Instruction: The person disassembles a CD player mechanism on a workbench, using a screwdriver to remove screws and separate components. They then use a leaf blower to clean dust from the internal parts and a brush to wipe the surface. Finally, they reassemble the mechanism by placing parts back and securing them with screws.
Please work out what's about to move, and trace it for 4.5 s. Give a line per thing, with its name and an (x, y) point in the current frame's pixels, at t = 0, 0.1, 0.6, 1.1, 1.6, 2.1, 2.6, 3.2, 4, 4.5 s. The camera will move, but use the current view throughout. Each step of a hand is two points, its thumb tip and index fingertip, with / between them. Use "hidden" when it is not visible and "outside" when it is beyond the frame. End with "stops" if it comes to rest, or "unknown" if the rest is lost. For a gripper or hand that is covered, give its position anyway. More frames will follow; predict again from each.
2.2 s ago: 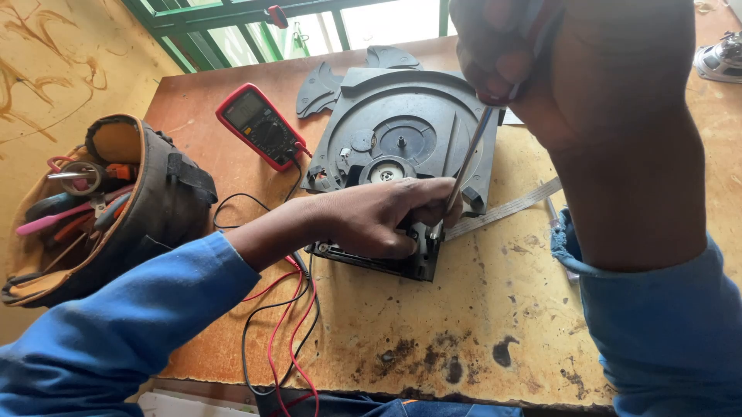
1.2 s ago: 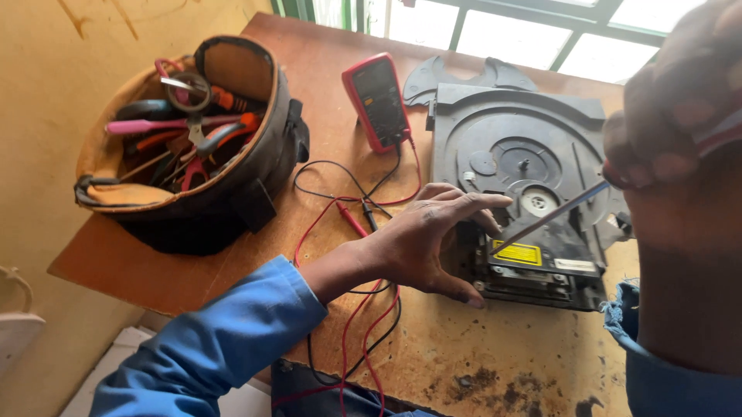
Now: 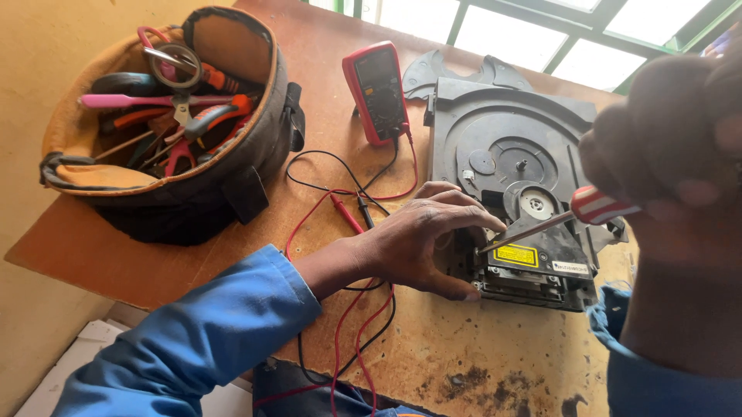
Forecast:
stars-and-stripes handled screwdriver: (591, 206) (596, 201) (645, 164) (693, 148) (608, 158) (594, 155) (571, 152) (561, 160) (557, 161) (564, 169)
left hand: (475, 301)/(504, 235) (476, 303)/(506, 236) (510, 281)/(522, 214) (583, 228)/(527, 209) (529, 222)/(545, 221) (550, 247)/(498, 225) (524, 215)/(534, 209) (539, 222)/(495, 216) (522, 216)/(522, 210) (530, 232)/(489, 216)
right hand: (727, 120)/(720, 155) (741, 72)/(668, 91) outside/(728, 1) (691, 42)/outside (567, 79)/(602, 49) (567, 79)/(608, 130) (537, 89)/(570, 54) (515, 107)/(564, 64) (509, 131)/(549, 74) (490, 144)/(521, 109)

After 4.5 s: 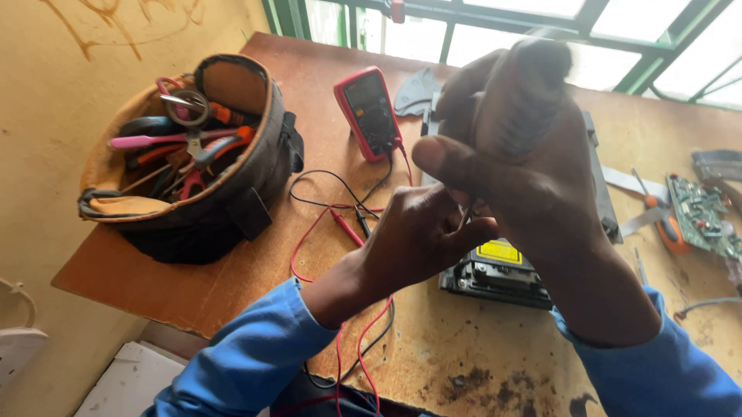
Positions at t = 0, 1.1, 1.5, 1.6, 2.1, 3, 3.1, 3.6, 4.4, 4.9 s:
grey CD player mechanism: (510, 214) (529, 193) (534, 194) (536, 190) (529, 186) (527, 187) (528, 188) stops
black disc clamp bracket with yellow label: (504, 247) (538, 232) (541, 229) (536, 225) (514, 215) stops
left hand: (496, 230)/(462, 218) (544, 267)/(527, 222) (544, 261)/(526, 235) (531, 252)/(514, 227) (506, 234)/(503, 212) (505, 250)/(509, 203) (505, 250)/(510, 204) (504, 248)/(510, 205) (505, 248)/(508, 201) (503, 247)/(505, 201)
right hand: (418, 152)/(447, 119) outside outside outside outside outside outside/(730, 75) outside/(709, 105) outside/(736, 89) outside

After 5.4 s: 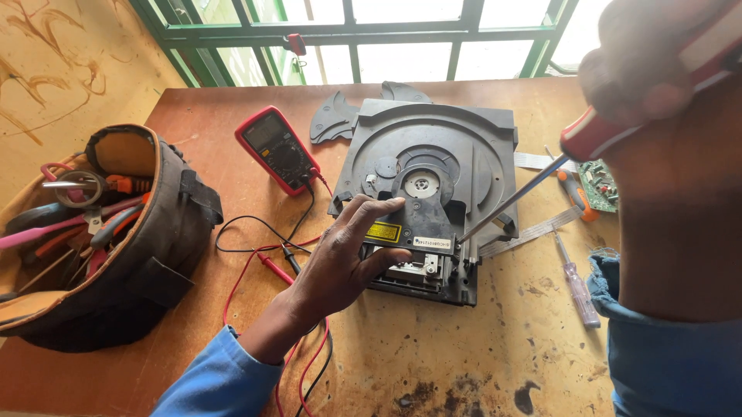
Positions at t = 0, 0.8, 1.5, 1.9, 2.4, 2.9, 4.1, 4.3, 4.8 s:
stars-and-stripes handled screwdriver: (589, 137) (624, 62) (523, 193) (517, 207) (526, 191) stops
black disc clamp bracket with yellow label: (417, 218) (430, 161) (421, 164) (422, 175) (422, 171) (453, 147) (468, 147) (458, 139) (421, 111)
left hand: (406, 255)/(402, 203) (432, 192)/(418, 140) (419, 196)/(409, 145) (421, 203)/(415, 157) (427, 210)/(418, 152) (448, 168)/(431, 136) (451, 155)/(424, 128) (440, 145)/(402, 112) (398, 116)/(360, 91)
right hand: (740, 20)/(711, 53) (603, 70)/(656, 36) (517, 237)/(520, 229) (532, 211)/(531, 194) (477, 182)/(447, 181) (468, 133)/(432, 156) (474, 133)/(440, 144) (468, 132)/(436, 144) (448, 155)/(437, 146)

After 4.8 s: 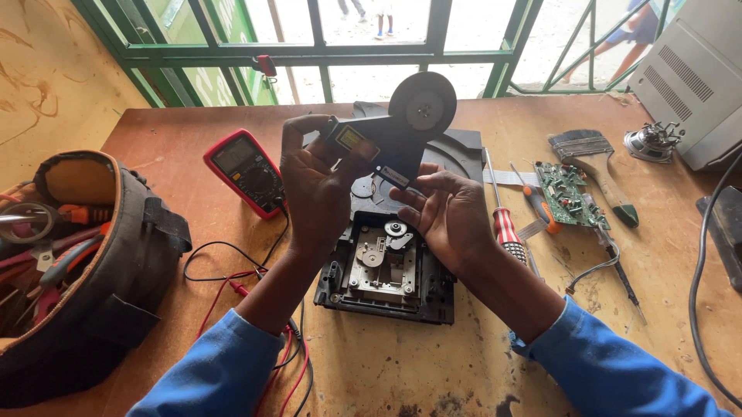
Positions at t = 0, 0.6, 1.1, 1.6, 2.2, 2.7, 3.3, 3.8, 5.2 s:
black disc clamp bracket with yellow label: (394, 137) (402, 138) (397, 133) (400, 136) (407, 139) (413, 148) (411, 147) (404, 146) (368, 141)
left hand: (372, 142)/(334, 118) (377, 144)/(332, 116) (372, 143)/(327, 124) (376, 146)/(330, 124) (379, 153)/(333, 126) (385, 160)/(343, 133) (386, 166)/(346, 145) (381, 162)/(338, 141) (347, 140)/(320, 137)
right hand: (422, 176)/(410, 167) (420, 174)/(415, 163) (423, 161)/(420, 164) (428, 162)/(433, 162) (428, 165)/(433, 168) (432, 164)/(441, 163) (438, 157)/(452, 162) (435, 164)/(460, 164) (407, 178)/(413, 179)

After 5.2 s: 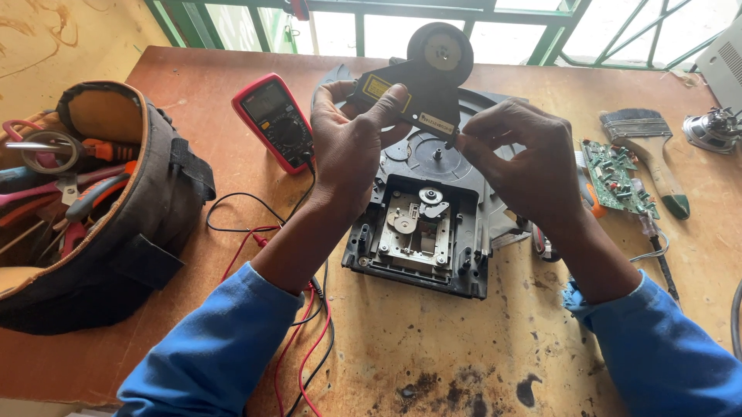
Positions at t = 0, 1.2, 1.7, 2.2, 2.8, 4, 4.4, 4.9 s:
stars-and-stripes handled screwdriver: (541, 237) (541, 237) (541, 237) (541, 237) (541, 237) (541, 237) (541, 237) (539, 190)
black disc clamp bracket with yellow label: (420, 90) (460, 110) (439, 113) (418, 115) (449, 107) (646, 145) stops
left hand: (399, 86)/(364, 83) (441, 129)/(443, 135) (425, 132)/(445, 139) (418, 138)/(438, 148) (463, 172)/(477, 162) (425, 211)/(420, 206) (453, 212)/(448, 200) (423, 242)/(418, 203)
right hand: (457, 137)/(464, 138) (493, 135)/(488, 132) (460, 138)/(467, 132) (462, 143)/(463, 139) (491, 130)/(479, 123) (649, 135)/(649, 144) (569, 150)/(574, 171) (521, 219)/(546, 188)

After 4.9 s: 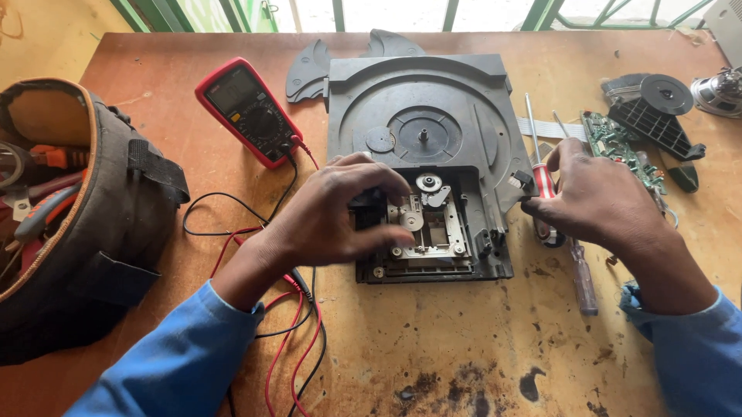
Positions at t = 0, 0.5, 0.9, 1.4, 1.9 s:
stars-and-stripes handled screwdriver: (541, 180) (543, 152) (538, 172) (530, 192) (530, 192)
grey CD player mechanism: (424, 162) (419, 159) (429, 144) (430, 150) (447, 146)
left hand: (414, 243)/(408, 199) (424, 314)/(411, 221) (403, 266)/(404, 175) (426, 264)/(403, 200) (436, 263)/(429, 201)
right hand: (521, 204)/(548, 169) (541, 181)/(565, 163) (528, 176)/(544, 174) (538, 157)/(546, 168) (583, 130)/(587, 145)

